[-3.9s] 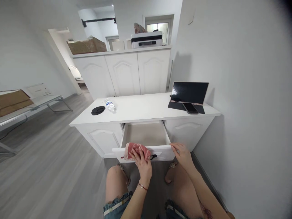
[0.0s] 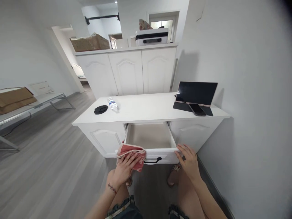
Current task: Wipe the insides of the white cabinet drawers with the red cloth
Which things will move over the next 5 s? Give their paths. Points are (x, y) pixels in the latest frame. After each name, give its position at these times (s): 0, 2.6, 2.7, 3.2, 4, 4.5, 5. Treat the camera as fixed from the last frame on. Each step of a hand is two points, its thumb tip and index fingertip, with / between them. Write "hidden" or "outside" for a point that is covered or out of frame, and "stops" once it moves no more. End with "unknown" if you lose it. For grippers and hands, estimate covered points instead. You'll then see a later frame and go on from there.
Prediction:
red patterned cloth: (132, 156) hidden hidden hidden (126, 175) stops
white drawer with black handle: (150, 155) (147, 130) stops
right hand: (177, 153)/(176, 147) (148, 133)/(147, 132) (149, 134)/(147, 132) (167, 159)/(163, 153) (162, 163)/(159, 162) (153, 150)/(150, 148) (150, 148)/(148, 144)

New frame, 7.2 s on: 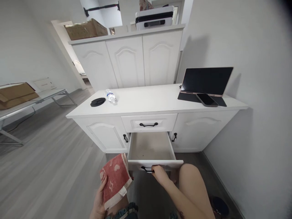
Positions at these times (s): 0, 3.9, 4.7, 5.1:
red patterned cloth: (115, 179) (161, 142) (161, 152) (151, 154)
left hand: (110, 178)/(111, 173) (158, 149)/(162, 143) (155, 158)/(159, 156) (145, 155)/(147, 158)

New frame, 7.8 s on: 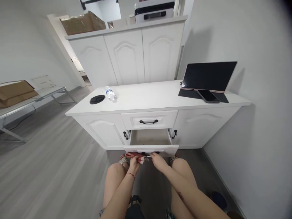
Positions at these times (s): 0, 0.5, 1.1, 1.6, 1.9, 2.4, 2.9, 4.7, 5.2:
red patterned cloth: (136, 158) (148, 154) (162, 150) (164, 154) (153, 154) (133, 153) (147, 152) (119, 175) (125, 172)
white drawer with black handle: (150, 149) (150, 149) (152, 148) (152, 147) (152, 147) (151, 149) (150, 149) (148, 142) (147, 135)
right hand: (154, 159)/(149, 156) (157, 158)/(153, 155) (177, 145)/(174, 143) (175, 145)/(172, 143) (174, 145)/(172, 144) (173, 145)/(171, 144) (172, 145)/(171, 144) (149, 148)/(150, 148) (150, 138)/(149, 138)

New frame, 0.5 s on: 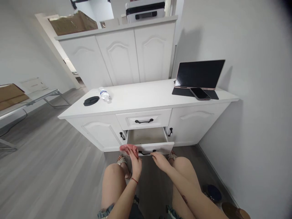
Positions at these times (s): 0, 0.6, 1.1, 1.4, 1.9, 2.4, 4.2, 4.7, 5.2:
red patterned cloth: (145, 153) (159, 148) (160, 152) (149, 152) (130, 153) (144, 151) (116, 176) (121, 173) (126, 169)
white drawer with black handle: (146, 148) (147, 147) (148, 146) (148, 146) (146, 148) (146, 147) (144, 141) (143, 134) (144, 135)
right hand: (154, 157)/(149, 154) (172, 143)/(170, 141) (170, 142)/(167, 141) (170, 143)/(167, 142) (169, 143)/(167, 142) (168, 143)/(167, 141) (146, 147)/(147, 147) (147, 137)/(146, 137) unknown

